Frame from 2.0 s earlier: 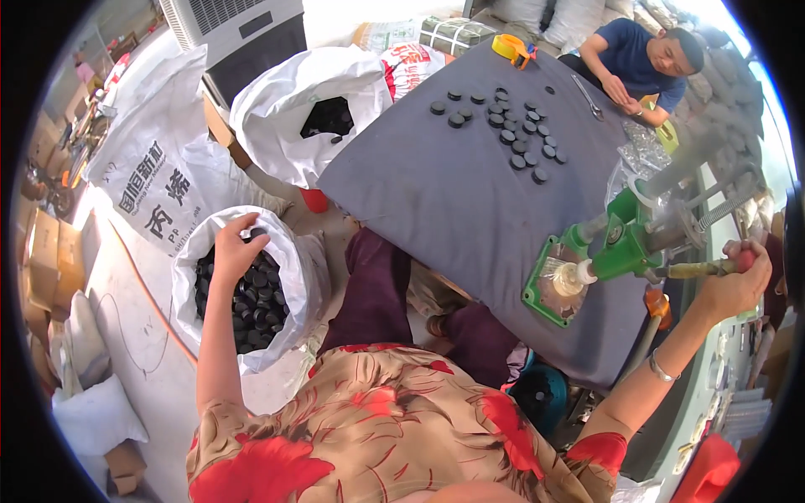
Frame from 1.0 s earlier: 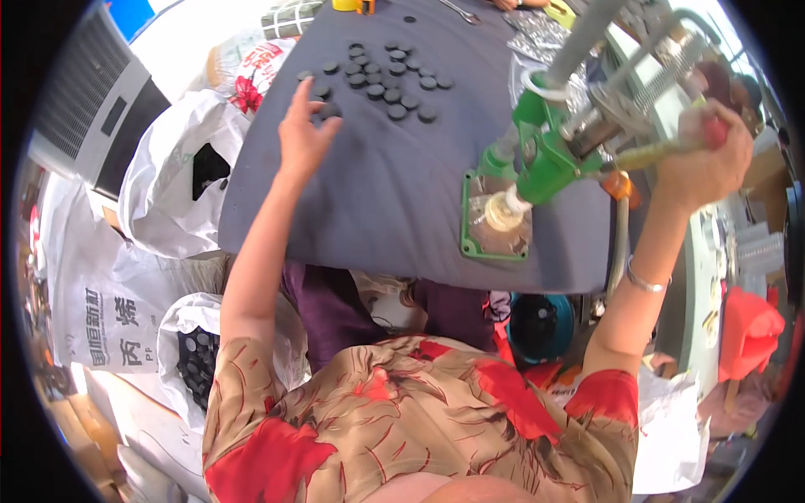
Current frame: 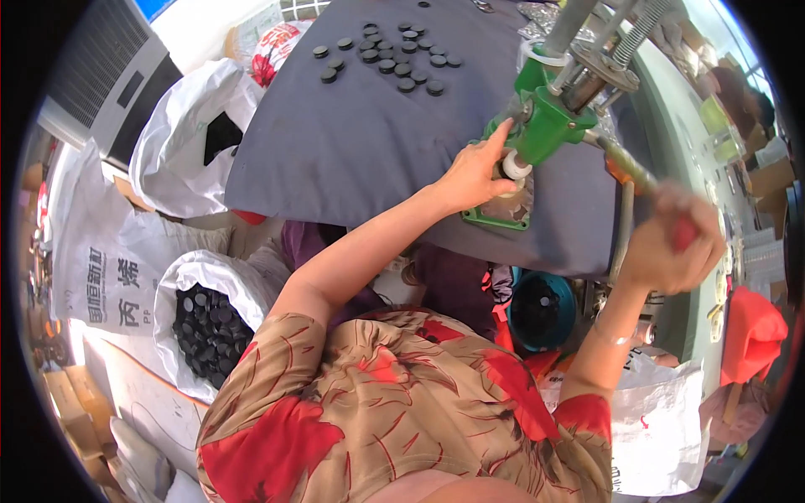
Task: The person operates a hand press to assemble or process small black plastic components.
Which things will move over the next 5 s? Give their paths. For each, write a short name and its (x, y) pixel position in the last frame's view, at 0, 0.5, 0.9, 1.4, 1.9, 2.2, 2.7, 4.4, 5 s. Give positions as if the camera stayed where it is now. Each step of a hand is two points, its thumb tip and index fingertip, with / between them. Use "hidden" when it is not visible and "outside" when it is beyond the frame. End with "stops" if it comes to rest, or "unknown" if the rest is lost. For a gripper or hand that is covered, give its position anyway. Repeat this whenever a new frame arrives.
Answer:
press lever with red knob: (639, 175) (625, 203) (647, 125) (630, 182) (619, 198) (601, 209) (643, 161) hidden (638, 119)
left hand: (510, 186)/(503, 119) (514, 188)/(509, 121) (513, 187)/(506, 124) (516, 186)/(508, 125) (509, 188)/(506, 122) (511, 187)/(509, 123) (494, 185)/(487, 122) (183, 285)/(194, 296) (390, 208)/(371, 158)
right hand: (691, 213)/(683, 207) (654, 265)/(641, 252) (722, 88)/(703, 80) (690, 253)/(679, 238) (637, 285)/(629, 269) (601, 284)/(594, 276) (721, 188)/(706, 175) unknown

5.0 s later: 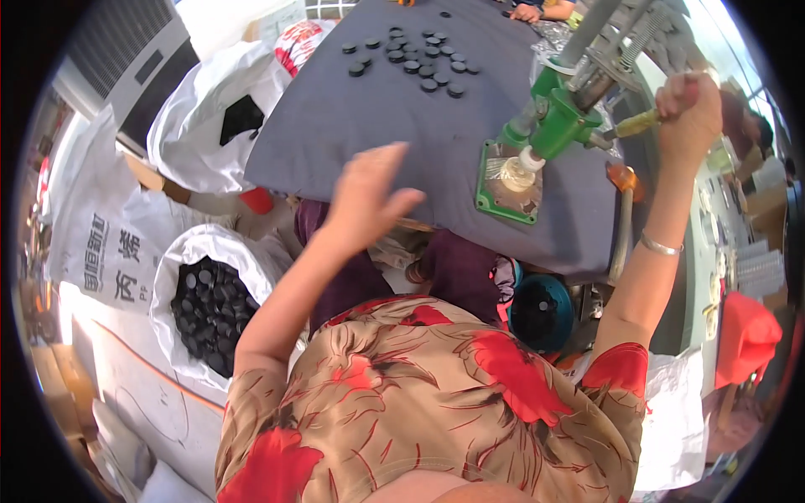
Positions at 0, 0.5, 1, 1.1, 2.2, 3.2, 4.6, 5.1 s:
press lever with red knob: (639, 123) (649, 132) (651, 135) (651, 135) (649, 135) (648, 134) (627, 182) (615, 200)
black plastic cap: (455, 89) (455, 89) (455, 89) (455, 89) (455, 82) (468, 129) (521, 161) (520, 162)
left hand: (414, 191)/(401, 143) (497, 217)/(489, 160) (496, 218)/(489, 160) (495, 218)/(489, 161) (455, 99)/(456, 96) (462, 147)/(469, 116) (522, 188)/(530, 133) (520, 187)/(533, 134)
right hand: (698, 75)/(689, 84) (709, 83)/(693, 87) (715, 97)/(694, 91) (715, 97)/(694, 90) (717, 103)/(697, 94) (723, 109)/(699, 93) (657, 268)/(650, 245) (605, 274)/(605, 265)

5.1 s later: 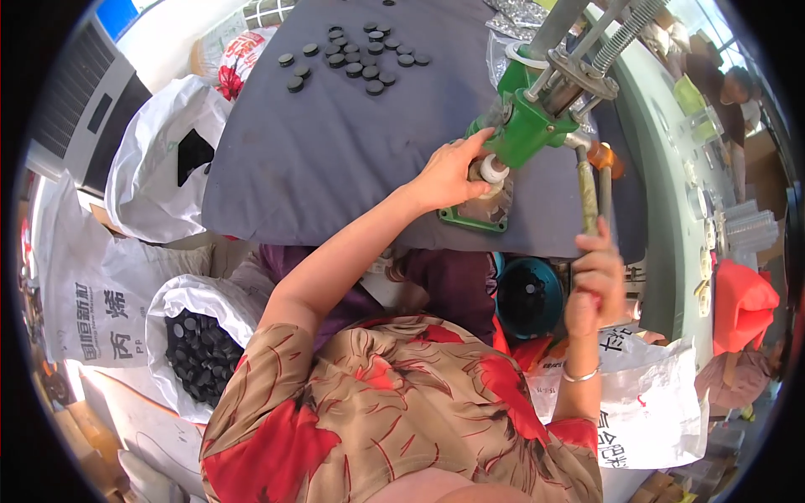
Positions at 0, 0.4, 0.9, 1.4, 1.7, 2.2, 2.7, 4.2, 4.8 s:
press lever with red knob: (589, 204) (619, 158) (583, 216) (621, 146) (628, 119) (627, 119) (633, 123) (574, 202) (624, 156)
black plastic cap: (477, 170) (477, 169) (478, 171) (418, 162) (191, 273) hidden hidden hidden hidden
black plastic cap: (296, 84) (296, 84) (296, 84) (296, 84) (296, 84) (296, 84) (300, 87) (459, 164) (467, 167)
left hand: (484, 186)/(491, 126) (488, 185)/(489, 129) (485, 185)/(494, 126) (431, 174)/(429, 149) (194, 279)/(193, 268) (280, 110)/(263, 88) (307, 92)/(283, 68) (470, 178)/(480, 137) (483, 184)/(482, 129)
right hand: (581, 290)/(581, 275) (708, 181)/(686, 160) (561, 296)/(561, 286) (708, 150)/(689, 134) (704, 79)/(685, 66) (707, 83)/(683, 66) (716, 90)/(689, 67) (557, 286)/(548, 281) (714, 173)/(685, 152)

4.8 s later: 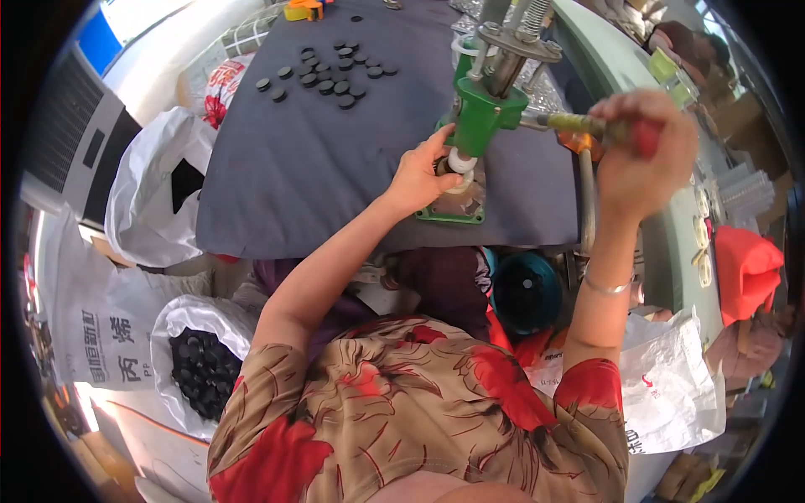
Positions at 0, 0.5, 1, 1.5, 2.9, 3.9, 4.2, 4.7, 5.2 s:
press lever with red knob: (579, 124) (588, 92) (595, 97) (586, 93) (581, 96) (572, 128) (581, 88) (591, 90) (584, 90)
black plastic cap: (443, 166) (244, 247) hidden hidden hidden hidden hidden hidden hidden
black plastic cap: (278, 94) (278, 94) (278, 94) (284, 95) (452, 166) (444, 163) (422, 171) (317, 199) hidden
left hand: (459, 180)/(453, 127) (247, 257)/(241, 244) (241, 167)/(232, 148) (287, 104)/(279, 88) (465, 182)/(458, 128) (459, 180)/(453, 127) (427, 187)/(415, 134) (297, 207)/(314, 187) (179, 281)/(174, 275)
right hand: (678, 122)/(643, 108) (653, 34)/(634, 27) (675, 49)/(645, 36) (675, 50)/(641, 35) (670, 50)/(637, 29) (665, 138)/(635, 130) (653, 25)/(627, 16) (649, 29)/(632, 23) (653, 33)/(634, 26)

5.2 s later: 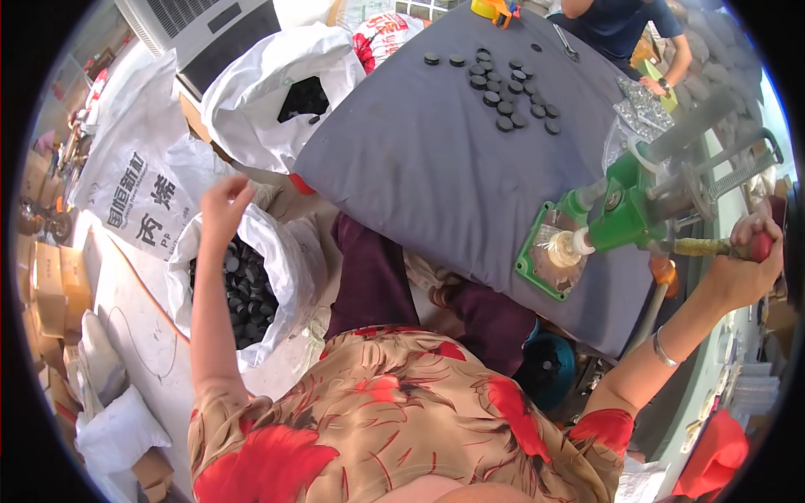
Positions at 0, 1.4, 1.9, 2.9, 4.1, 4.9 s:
press lever with red knob: (702, 248) (706, 250) (713, 246) (702, 254) (717, 242) (699, 246)
black plastic cap: (431, 58) (431, 58) (442, 56) (565, 242) (585, 254) (571, 240)
left hand: (252, 190)/(249, 181) (438, 69)/(427, 42) (430, 65)/(425, 44) (542, 252)/(566, 205) (539, 235)/(567, 204) (562, 254)/(584, 209)
right hand: (771, 236)/(762, 222) (779, 257)/(766, 238) (777, 252)/(762, 230) (773, 251)/(757, 232) (761, 205)/(744, 199) (770, 230)/(759, 222)

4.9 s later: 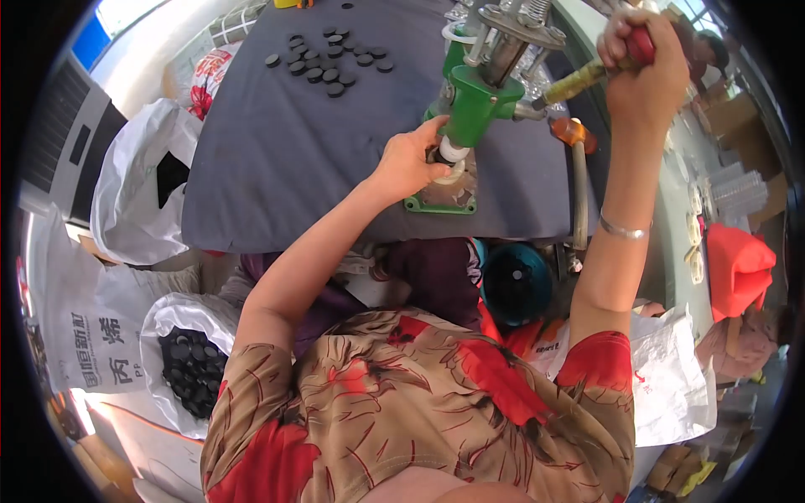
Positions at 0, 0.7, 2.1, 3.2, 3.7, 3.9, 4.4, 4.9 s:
press lever with red knob: (575, 83) (557, 155) (576, 79) (580, 83) (592, 89) (581, 76) (579, 84) (553, 164)
black plastic cap: (435, 155) (436, 157) (377, 167) hidden hidden hidden hidden hidden
black plastic cap: (272, 59) (272, 59) (272, 59) (272, 59) (285, 62) (372, 120) (437, 159) (435, 156)
left hand: (449, 171)/(448, 119) (449, 173)/(450, 117) (370, 173)/(375, 137) (268, 73)/(253, 52) (292, 70)/(272, 41) (373, 131)/(363, 70) (449, 173)/(444, 111) (446, 170)/(439, 110)
right hand: (652, 24)/(632, 23) (613, 259)/(592, 239) (641, 19)/(632, 11) (670, 44)/(652, 35) (685, 54)/(656, 37) (677, 38)/(640, 19) (669, 43)/(642, 28) (578, 260)/(568, 245)

